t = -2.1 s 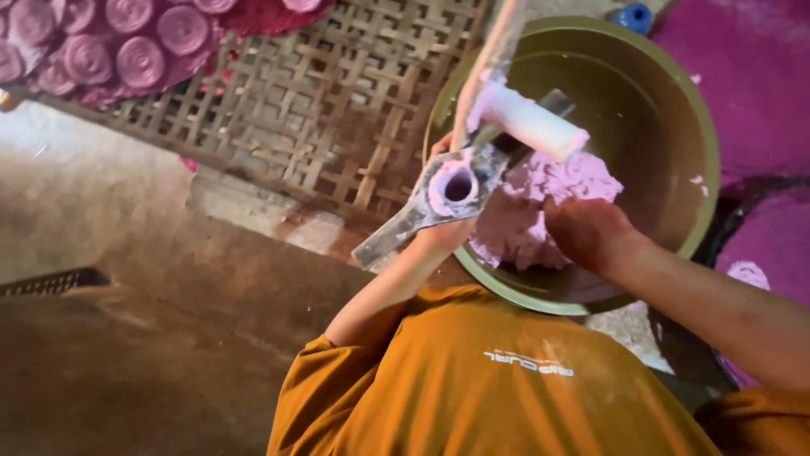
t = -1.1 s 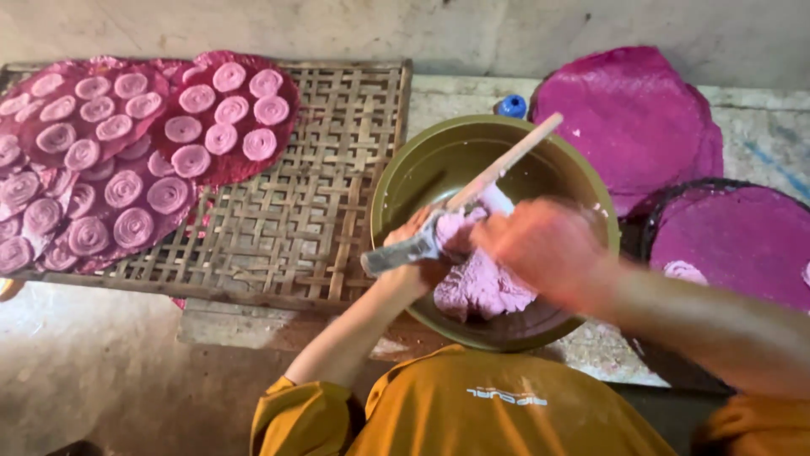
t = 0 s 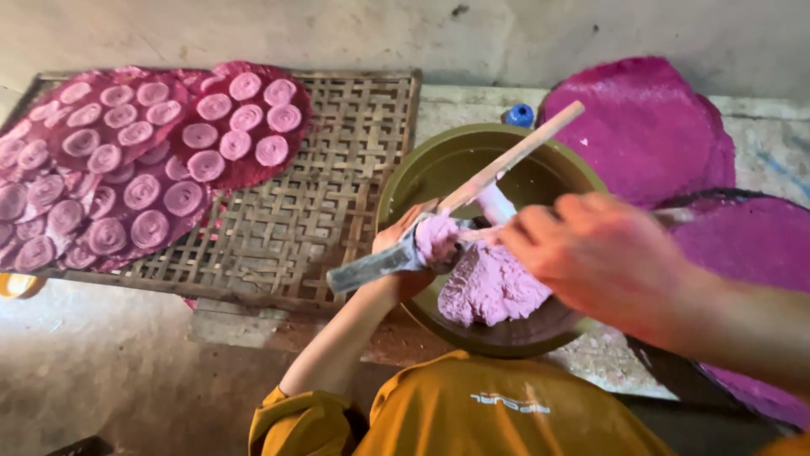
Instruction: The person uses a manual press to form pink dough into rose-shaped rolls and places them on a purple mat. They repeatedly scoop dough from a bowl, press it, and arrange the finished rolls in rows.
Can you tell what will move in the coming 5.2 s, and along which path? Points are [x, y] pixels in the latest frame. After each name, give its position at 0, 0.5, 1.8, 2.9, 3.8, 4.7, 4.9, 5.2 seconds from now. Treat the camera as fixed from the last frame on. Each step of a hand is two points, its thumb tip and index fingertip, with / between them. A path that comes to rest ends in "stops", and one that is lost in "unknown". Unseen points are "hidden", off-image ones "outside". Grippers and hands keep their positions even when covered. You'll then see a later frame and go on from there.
manual dough press: [437, 231] [431, 231] [410, 175] [678, 347] outside [806, 285] outside outside
small flat spatula: [483, 234] [486, 244] [464, 262] hidden [515, 279] stops
left hand: [456, 238]/[444, 207] [443, 227]/[425, 199] [388, 182]/[381, 157] [677, 398]/[700, 369] outside [729, 198]/[744, 198] [727, 210]/[748, 208] [749, 189]/[769, 190]
right hand: [549, 249]/[526, 232] [574, 259]/[548, 226] [502, 289]/[492, 265] [736, 393]/[772, 330] outside outside outside outside

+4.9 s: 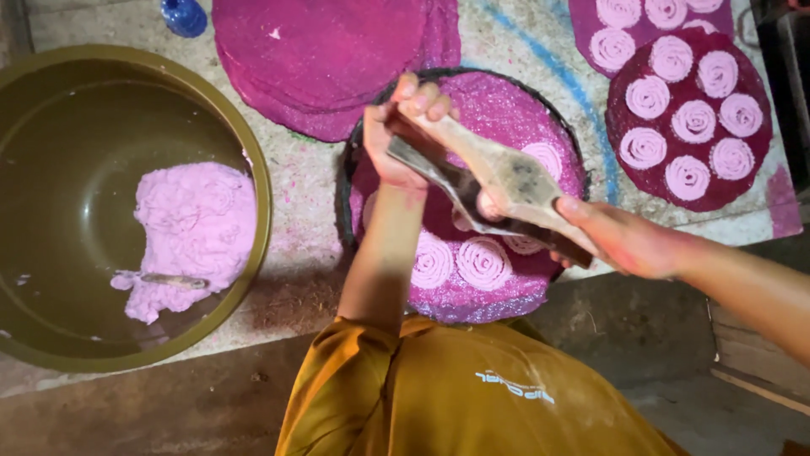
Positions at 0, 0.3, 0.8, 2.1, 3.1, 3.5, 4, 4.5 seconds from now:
manual dough press: [501, 190] [509, 167] [534, 178] [586, 158] [648, 189] [672, 193] [696, 186] [704, 200]
left hand: [387, 109]/[403, 102] [396, 74]/[411, 71] [419, 89]/[440, 81] [513, 163]/[523, 150] [469, 182]/[472, 155] [413, 170]/[409, 140] [175, 180]/[128, 150] [452, 196]/[464, 168]
right hand: [568, 200]/[547, 248] [570, 182]/[553, 220] [606, 186]/[584, 237] [658, 189]/[614, 219] [716, 250]/[628, 221] [737, 258]/[644, 224] [756, 259]/[656, 215] [768, 276]/[680, 214]

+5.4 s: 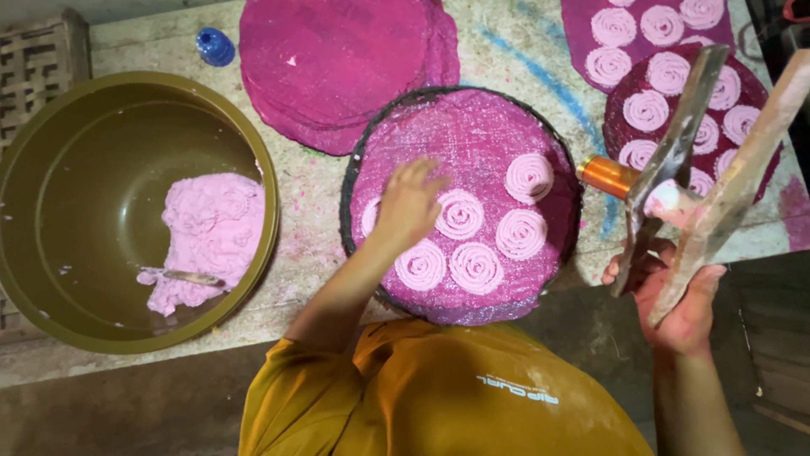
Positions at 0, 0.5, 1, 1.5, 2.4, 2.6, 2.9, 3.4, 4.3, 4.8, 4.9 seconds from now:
manual dough press: [673, 203] [620, 190] [434, 225] [412, 209] [400, 212] [430, 198] [387, 192] [422, 173] [445, 165] [479, 149] [487, 145]
left hand: [434, 203]/[445, 181] [385, 205]/[372, 188] [289, 164]/[348, 122] [294, 149]/[318, 158] [254, 145]/[291, 156] [291, 132]/[325, 140] [236, 123]/[278, 133] [283, 103]/[321, 112] [317, 87]/[352, 91] [429, 189]/[433, 173] [419, 184]/[420, 166]
right hand: [726, 271]/[640, 243] [673, 249]/[607, 219] [502, 224]/[489, 265] [453, 212]/[465, 242] [453, 215]/[467, 253] [479, 198]/[501, 234] [437, 199]/[452, 232] [473, 176]/[495, 209] [497, 177]/[502, 201] [519, 170]/[526, 201] [528, 167]/[529, 198]

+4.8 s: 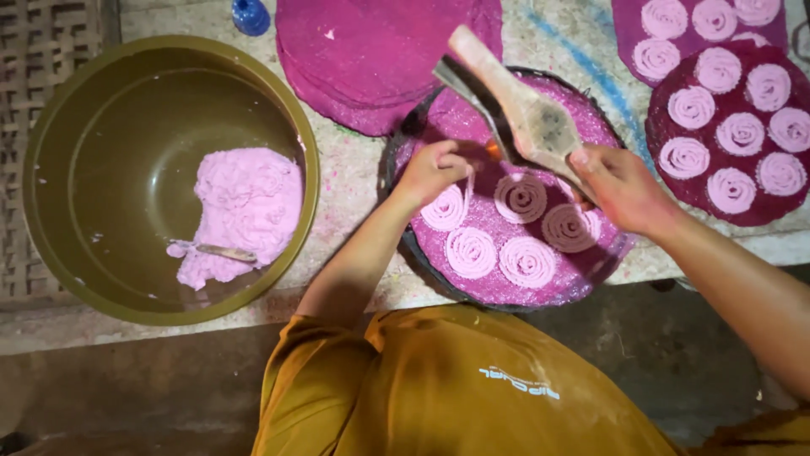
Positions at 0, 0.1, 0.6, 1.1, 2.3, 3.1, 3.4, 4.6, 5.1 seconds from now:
manual dough press: [534, 129] [543, 126] [566, 158] [583, 158] [497, 169] [476, 142] [498, 126] [519, 122] [253, 212]
left hand: [469, 170]/[473, 154] [460, 164]/[461, 145] [428, 188]/[440, 169] [424, 206]/[436, 186] [374, 69]/[417, 81] [362, 66]/[392, 85] [376, 51]/[411, 68] [241, 218]/[222, 199] [229, 283]/[179, 184]
right hand: [577, 153]/[578, 187] [587, 151]/[581, 184] [619, 188]/[574, 209] [642, 196]/[583, 191] [552, 166]/[545, 217] [520, 151]/[524, 177] [545, 136]/[552, 159] [591, 147]/[535, 177] [334, 201]/[361, 237]

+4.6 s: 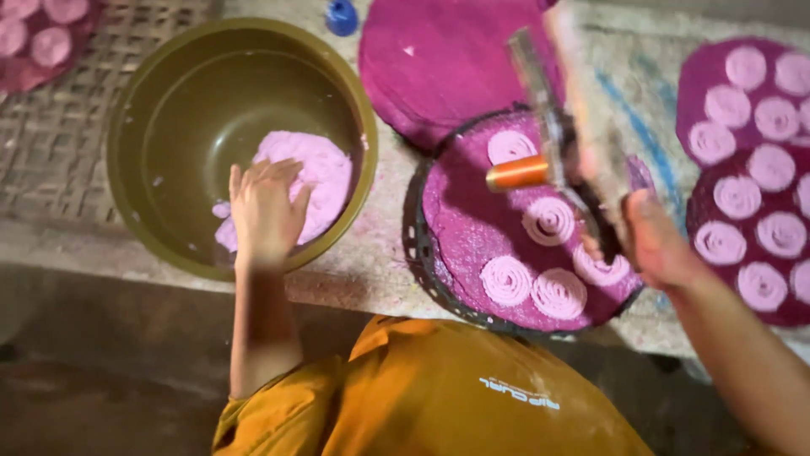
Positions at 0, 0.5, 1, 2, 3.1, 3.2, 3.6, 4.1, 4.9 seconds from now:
manual dough press: [580, 158] [342, 166] [246, 314] [110, 166] [102, 176] [94, 174] [74, 163] [105, 163] [143, 165]
small flat spatula: [276, 219] [276, 219] [276, 219] [259, 203] hidden hidden [254, 242] [119, 133] [117, 171]
left hand: [313, 179]/[303, 158] [308, 218]/[290, 127] [245, 311]/[269, 284] [130, 177]/[100, 136] [124, 171]/[90, 137] [117, 170]/[76, 135] [80, 156]/[65, 119] [134, 165]/[129, 154] [160, 183]/[127, 119]
right hand: [644, 193]/[581, 213] [415, 173]/[419, 218] [238, 363]/[239, 274] [278, 223]/[297, 203] [257, 198]/[265, 195] [258, 217]/[264, 202] [259, 252]/[261, 240] [140, 137]/[149, 128] [147, 182]/[149, 164]

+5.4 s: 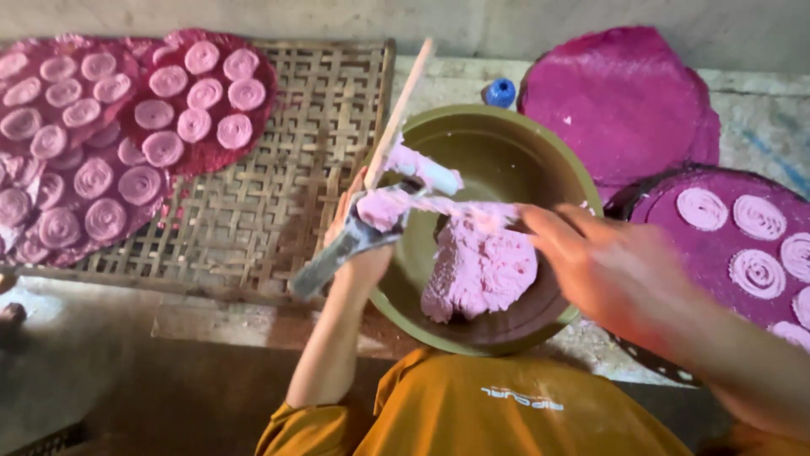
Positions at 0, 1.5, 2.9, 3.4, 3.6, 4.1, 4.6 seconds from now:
manual dough press: [382, 200] [517, 295] outside outside outside [745, 248] [750, 233]
small flat spatula: [462, 209] hidden [521, 269] stops
round black tray with purple mat: [728, 272] [728, 272] [688, 275] [748, 271] stops
left hand: [397, 209]/[371, 171] [512, 341]/[517, 298] [605, 293]/[566, 264] [797, 191]/outside [777, 191]/outside [666, 172]/[685, 167] [668, 150]/[693, 152]
right hand: [537, 247]/[524, 209] [622, 340]/[606, 274] outside outside/[785, 325] outside/[796, 317] [800, 272]/[747, 284] [795, 263]/[756, 297]

